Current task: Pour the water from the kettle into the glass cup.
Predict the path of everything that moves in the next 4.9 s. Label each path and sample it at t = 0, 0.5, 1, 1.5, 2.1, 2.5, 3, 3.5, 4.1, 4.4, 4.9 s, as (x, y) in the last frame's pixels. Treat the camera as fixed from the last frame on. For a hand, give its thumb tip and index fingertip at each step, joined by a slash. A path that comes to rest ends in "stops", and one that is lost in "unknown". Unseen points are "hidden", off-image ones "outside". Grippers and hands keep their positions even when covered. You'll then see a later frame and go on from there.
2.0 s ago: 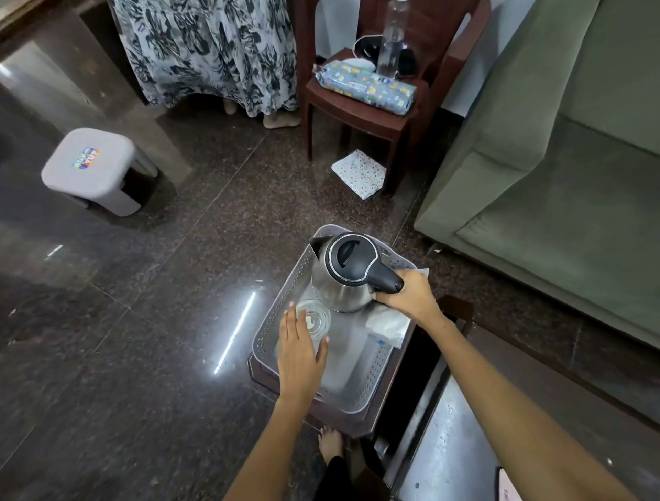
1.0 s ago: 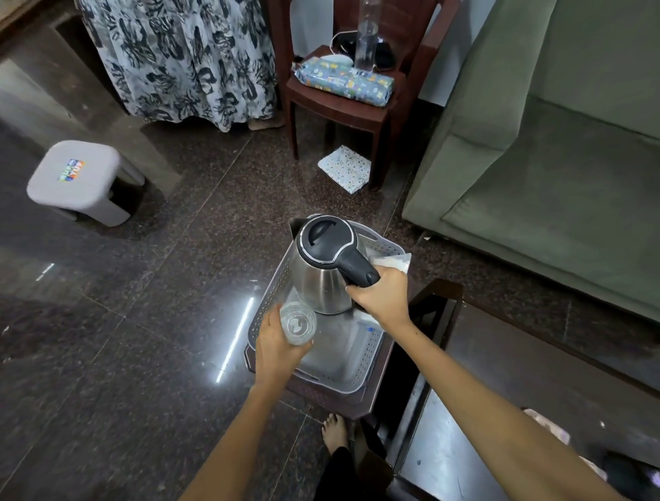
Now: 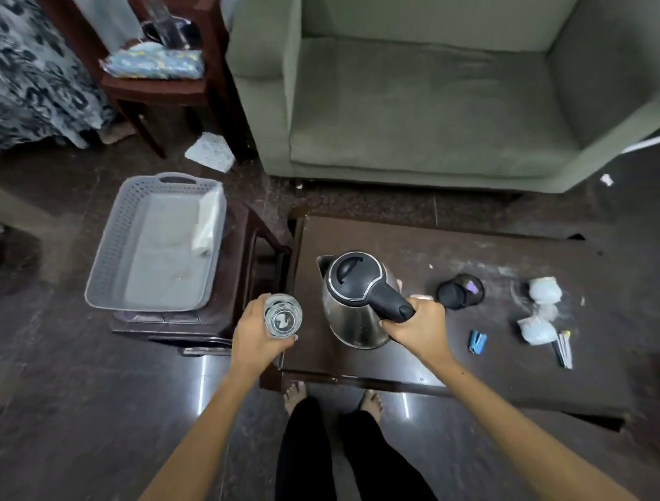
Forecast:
steel electric kettle with black lid and handle: (358, 297) (374, 334) (383, 340) (384, 358) (382, 371) (373, 371) (373, 365) stops
clear glass cup: (282, 315) (316, 326) (329, 329) stops
left hand: (299, 342)/(280, 301) (322, 351)/(311, 311) (331, 353)/(326, 312) (331, 355)/(326, 308) (324, 356)/(310, 319) (318, 356)/(304, 323) (315, 352)/(306, 324) stops
right hand: (386, 322)/(411, 328) (395, 364)/(418, 372) (405, 372)/(427, 379) (408, 395)/(429, 403) (400, 385)/(415, 388) (388, 376)/(401, 378) (389, 366)/(399, 365) (388, 358)/(397, 355) stops

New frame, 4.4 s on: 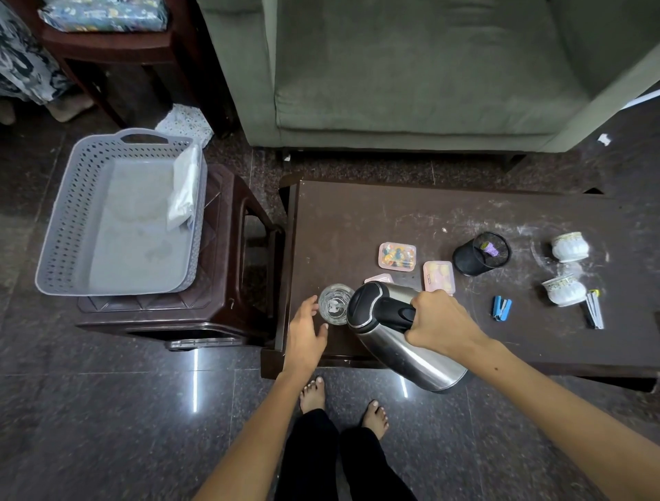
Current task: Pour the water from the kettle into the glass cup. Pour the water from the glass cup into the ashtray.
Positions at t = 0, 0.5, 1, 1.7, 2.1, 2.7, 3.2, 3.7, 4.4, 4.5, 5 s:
steel electric kettle with black lid and handle: (402, 334) (402, 335) (404, 335) (402, 336) (402, 335) (400, 333) (406, 336) (375, 294) (148, 178) (133, 172) (128, 161)
left hand: (324, 326)/(314, 298) (326, 327)/(316, 299) (326, 327)/(317, 299) (327, 328)/(319, 300) (328, 328)/(319, 299) (329, 328)/(321, 300) (366, 362)/(346, 316) (377, 358)/(347, 279) (39, 167)/(33, 117) (31, 158)/(20, 115) (56, 145)/(35, 111)
right hand: (420, 327)/(429, 325) (417, 326)/(427, 324) (419, 324)/(428, 319) (412, 322)/(421, 317) (410, 321)/(418, 316) (423, 331)/(433, 328) (458, 366)/(480, 365) (448, 339)/(477, 331) (110, 155)/(146, 148) (99, 150)/(118, 141) (100, 135)/(91, 111)

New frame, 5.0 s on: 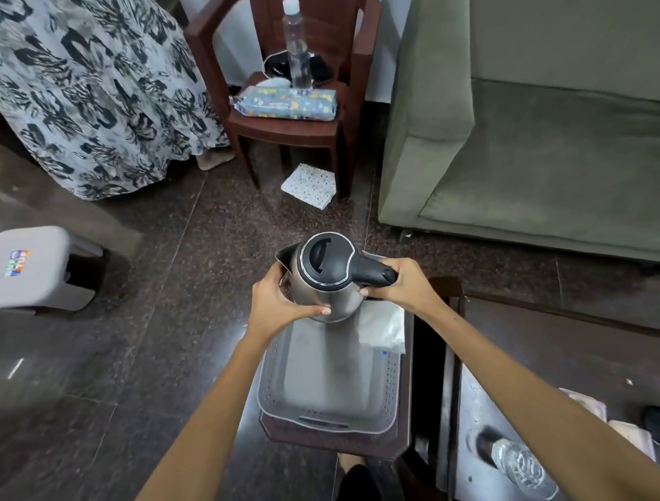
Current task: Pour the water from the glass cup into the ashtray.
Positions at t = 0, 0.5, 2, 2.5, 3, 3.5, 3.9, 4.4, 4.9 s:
clear glass cup: (521, 467) (521, 467) (530, 470) (545, 481) outside outside outside outside outside
left hand: (330, 309)/(302, 262) (333, 315)/(305, 266) (538, 468)/(524, 453) (553, 470)/(551, 462) outside outside outside outside outside
right hand: (362, 297)/(359, 275) (362, 303)/(370, 294) outside/(554, 445) outside/(550, 455) outside outside outside outside outside

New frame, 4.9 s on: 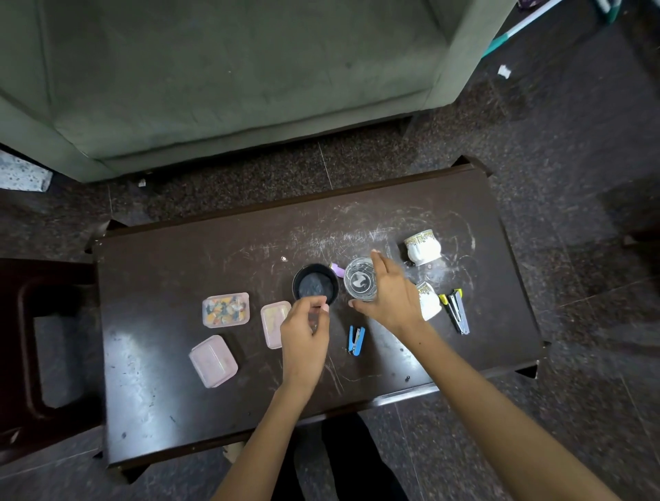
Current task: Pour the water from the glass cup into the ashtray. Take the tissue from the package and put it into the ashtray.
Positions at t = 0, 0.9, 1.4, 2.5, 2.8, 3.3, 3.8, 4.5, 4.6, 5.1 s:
clear tissue bag with blue zipper: outside outside outside (69, 358) (121, 397) (94, 400) (73, 406) (81, 424) (82, 421) (105, 420)
left hand: (323, 305)/(327, 297) outside outside (58, 422)/(45, 400) (76, 417)/(80, 408) (54, 413)/(47, 408) (12, 437)/(18, 419) (24, 425)/(32, 429) (21, 425)/(25, 429) (67, 427)/(81, 415)
right hand: (352, 300)/(375, 253) outside outside (63, 377)/(70, 382) (114, 418)/(100, 411) (81, 436)/(72, 436) (41, 413)/(18, 397) (61, 427)/(52, 428) (94, 418)/(83, 418) (109, 416)/(95, 421)

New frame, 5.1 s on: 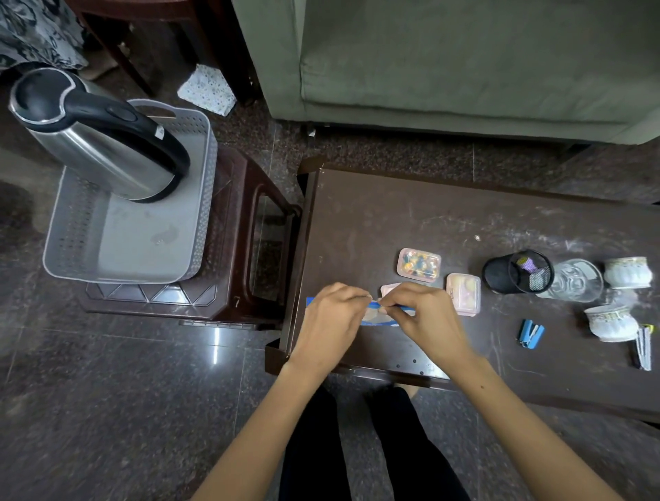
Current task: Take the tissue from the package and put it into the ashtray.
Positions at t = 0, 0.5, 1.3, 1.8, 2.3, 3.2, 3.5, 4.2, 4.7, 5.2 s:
clear tissue bag with blue zipper: (373, 313) (369, 306) (363, 304) (368, 296) (365, 300) (360, 305) (362, 308) (364, 301) (357, 293) (361, 293)
left hand: (361, 306)/(368, 301) (348, 311)/(352, 310) (360, 298)/(362, 293) (358, 293)/(360, 285) (359, 295)/(359, 291) (355, 299)/(356, 293) (359, 301)/(359, 296) (346, 299)/(350, 290) (322, 298)/(329, 289) (337, 299)/(346, 271)
right hand: (387, 310)/(381, 309) (397, 315)/(390, 304) (363, 300)/(367, 302) (359, 294)/(364, 291) (361, 302)/(363, 293) (365, 304)/(359, 298) (365, 306)/(361, 303) (359, 305)/(361, 301) (398, 300)/(387, 284) (375, 314)/(360, 300)

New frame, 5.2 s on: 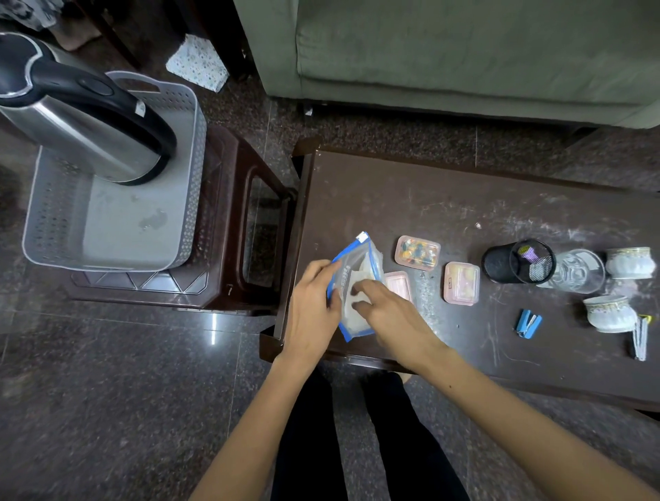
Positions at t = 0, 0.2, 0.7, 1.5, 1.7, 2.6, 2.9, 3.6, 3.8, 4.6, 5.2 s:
clear tissue bag with blue zipper: (357, 284) (364, 285) (369, 298) (360, 292) (362, 290) (377, 295) (383, 305) (395, 305) (380, 296) (371, 245) (392, 253)
white tissue sheet: (360, 284) (361, 282) (369, 295) (443, 247) (394, 252) (344, 256) (344, 256) (344, 256) (344, 256) (460, 221) (496, 320)
left hand: (332, 290)/(342, 261) (338, 290)/(351, 261) (345, 295)/(358, 267) (333, 295)/(345, 270) (342, 292)/(350, 268) (356, 279)/(352, 268) (359, 276)/(362, 271) (350, 269)/(359, 267) (327, 261)/(333, 258) (385, 255)/(386, 245) (470, 308)/(450, 282)
right hand: (371, 306)/(356, 291) (364, 292)/(360, 278) (370, 307)/(369, 305) (458, 280)/(444, 257) (412, 281)/(398, 270) (361, 280)/(361, 276) (356, 278)/(358, 280) (378, 282)/(381, 285) (406, 288)/(410, 290) (465, 252)/(457, 241) (494, 316)/(510, 312)

